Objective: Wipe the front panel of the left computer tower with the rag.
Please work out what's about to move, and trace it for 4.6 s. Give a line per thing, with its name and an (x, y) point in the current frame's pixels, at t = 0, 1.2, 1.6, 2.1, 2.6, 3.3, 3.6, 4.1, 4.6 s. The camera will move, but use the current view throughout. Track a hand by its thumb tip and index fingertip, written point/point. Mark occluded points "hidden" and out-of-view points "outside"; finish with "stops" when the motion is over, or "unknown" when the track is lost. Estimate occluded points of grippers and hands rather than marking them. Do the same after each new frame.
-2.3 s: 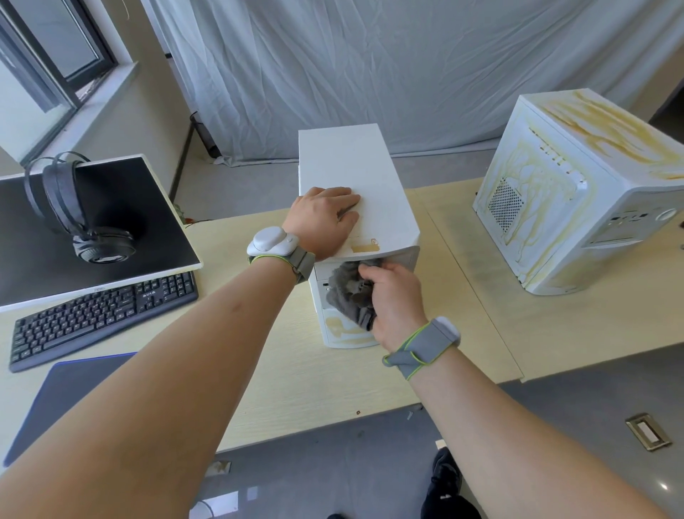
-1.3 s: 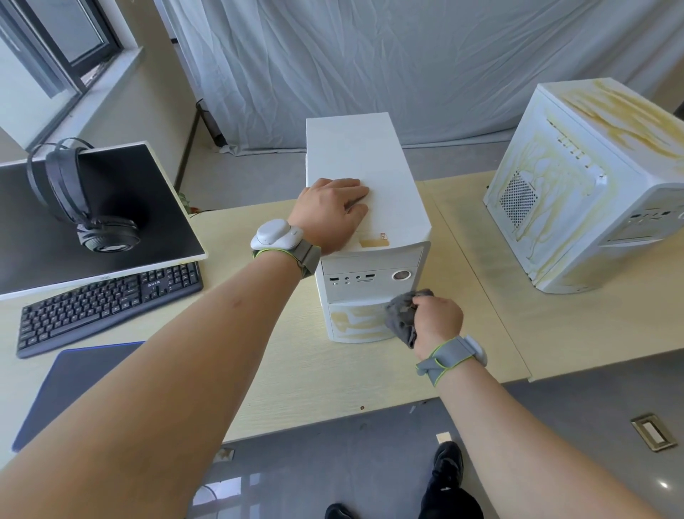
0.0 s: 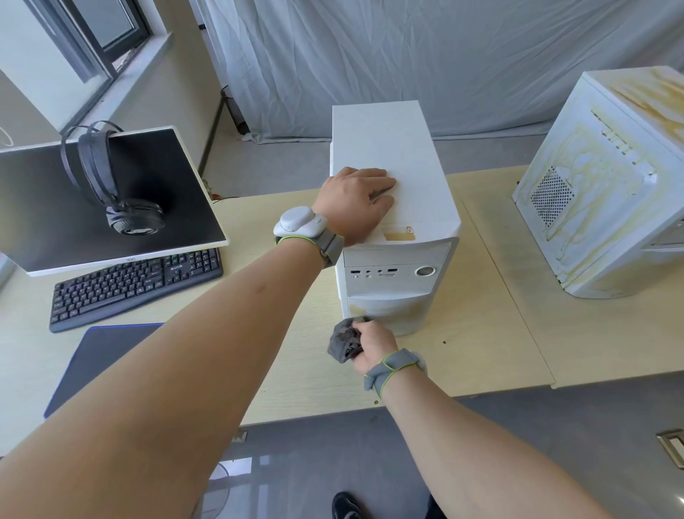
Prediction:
dark gray rag: (345, 339) (406, 338) (418, 321) (418, 328) (400, 320) (415, 357) (408, 347) (393, 336) (406, 353)
right hand: (351, 327)/(348, 329) (418, 327)/(409, 326) (433, 313)/(427, 308) (433, 317)/(432, 312) (416, 316)/(409, 306) (423, 357)/(404, 338) (420, 351)/(412, 335) (402, 339)/(403, 331) (414, 356)/(410, 342)

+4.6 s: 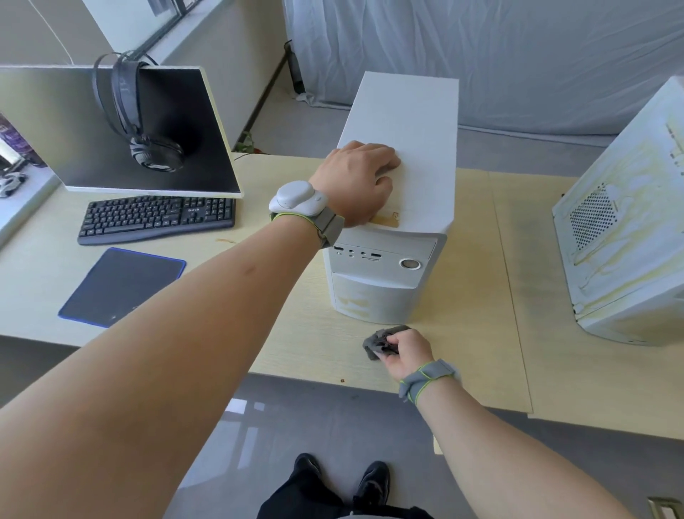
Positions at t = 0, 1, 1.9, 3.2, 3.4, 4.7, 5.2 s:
dark gray rag: (382, 342) (350, 312) (343, 324) (337, 314) (327, 300) (428, 180) (411, 194)
left hand: (378, 178)/(391, 170) (379, 178)/(389, 171) (375, 179)/(388, 172) (378, 178)/(390, 172) (379, 179)/(392, 171) (380, 178)/(397, 167) (386, 144)/(395, 150)
right hand: (389, 347)/(389, 333) (360, 312)/(359, 298) (346, 325)/(346, 316) (345, 322)/(343, 308) (336, 306)/(331, 294) (406, 200)/(431, 188) (384, 216)/(373, 191)

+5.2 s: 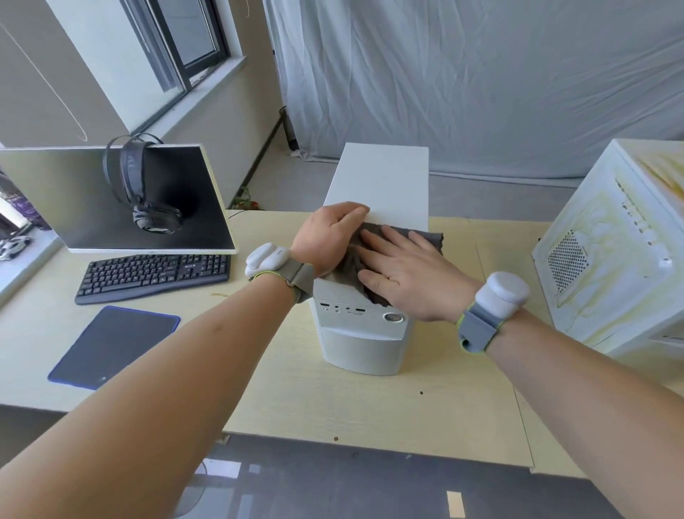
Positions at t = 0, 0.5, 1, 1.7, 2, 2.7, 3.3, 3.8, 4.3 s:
dark gray rag: (387, 255) (394, 183) (377, 151) (359, 174) (375, 201) (380, 274) (353, 312) (352, 328) (359, 333)
left hand: (361, 212)/(371, 215) (356, 197)/(358, 182) (366, 209)/(361, 175) (358, 187)/(352, 170) (359, 182)/(358, 205) (365, 220)/(362, 228) (372, 240)/(361, 224) (369, 242)/(362, 222) (368, 240)/(362, 219)
right hand: (363, 276)/(353, 252) (364, 207)/(360, 183) (364, 164)/(370, 146) (336, 209)/(326, 179) (323, 226)/(323, 205) (383, 301)/(349, 282) (359, 344)/(336, 329) (364, 359)/(333, 335) (369, 351)/(358, 347)

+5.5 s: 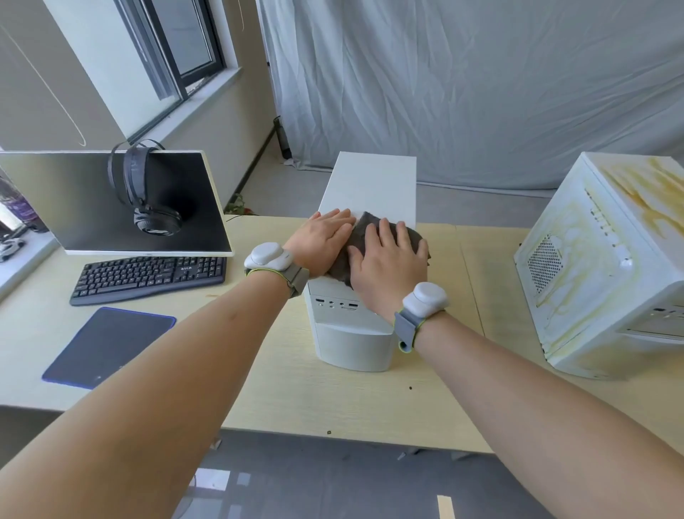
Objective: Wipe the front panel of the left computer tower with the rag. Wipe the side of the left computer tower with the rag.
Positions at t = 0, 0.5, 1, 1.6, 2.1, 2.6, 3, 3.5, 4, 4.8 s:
dark gray rag: (372, 240) (400, 242) (383, 244) (379, 243) (404, 234) (440, 212) (398, 237) (327, 255) (376, 252) (365, 254)
white computer tower with clean top: (361, 260) (361, 263) (360, 258) (355, 250) (360, 251) (391, 268) (388, 269) stops
left hand: (347, 226)/(353, 221) (380, 234)/(357, 228) (325, 177)/(319, 209) (307, 161)/(302, 176) (297, 186)/(297, 197) (307, 226)/(305, 234) (296, 231)/(312, 224) (296, 228)/(315, 219) stops
right hand: (354, 249)/(373, 236) (391, 252)/(379, 238) (349, 251)/(368, 226) (352, 244)/(367, 226) (396, 236)/(393, 215) (435, 216)/(424, 194) (392, 221)/(381, 224) (311, 262)/(305, 244) (381, 247)/(361, 227) (387, 276)/(348, 244)

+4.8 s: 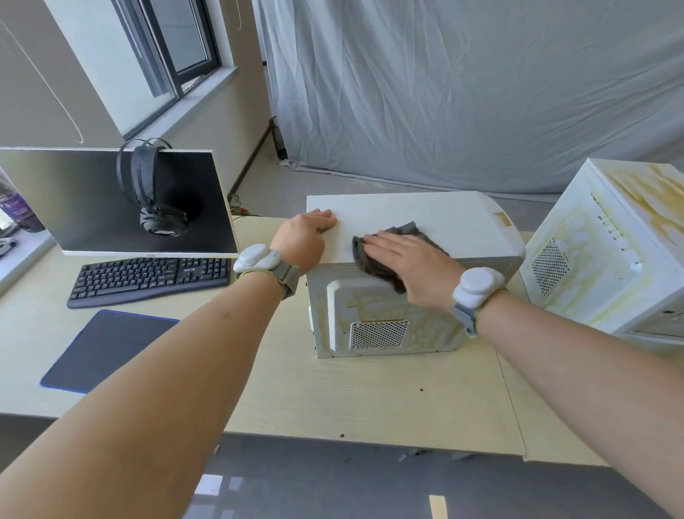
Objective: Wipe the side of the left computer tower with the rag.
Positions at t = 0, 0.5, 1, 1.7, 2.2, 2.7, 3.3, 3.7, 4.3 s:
dark gray rag: (385, 257) (363, 252) (421, 250) (447, 252) (464, 273) (491, 265) (346, 275) (466, 280) (480, 283)
left hand: (312, 235)/(334, 219) (313, 231)/(334, 221) (312, 235)/(335, 222) (339, 230)/(342, 229) (341, 230)/(348, 216) (341, 231)/(349, 217) (348, 214)/(347, 224) (376, 239)/(362, 221) (414, 233)/(416, 224)
right hand: (408, 279)/(368, 246) (335, 286)/(332, 246) (444, 268)/(401, 240) (456, 277)/(428, 241) (474, 275)/(482, 265) (485, 284)/(485, 276) (328, 309)/(333, 299) (483, 266)/(494, 263) (495, 272)/(500, 264)

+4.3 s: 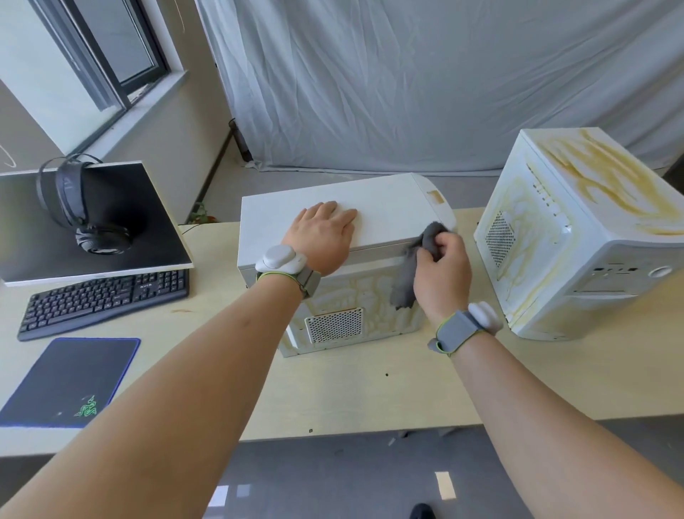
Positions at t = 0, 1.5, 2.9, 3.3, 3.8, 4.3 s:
dark gray rag: (415, 263) (433, 286) (418, 291) (391, 297) (374, 310) (384, 299)
left hand: (346, 222)/(351, 212) (347, 220)/(351, 206) (348, 220)/(353, 207) (348, 220)/(352, 206) (347, 220)/(352, 207) (311, 210)/(320, 204)
right hand: (427, 251)/(431, 242) (445, 268)/(445, 271) (427, 279)/(420, 278) (402, 288)/(398, 282) (381, 297)/(385, 297) (400, 276)/(406, 272)

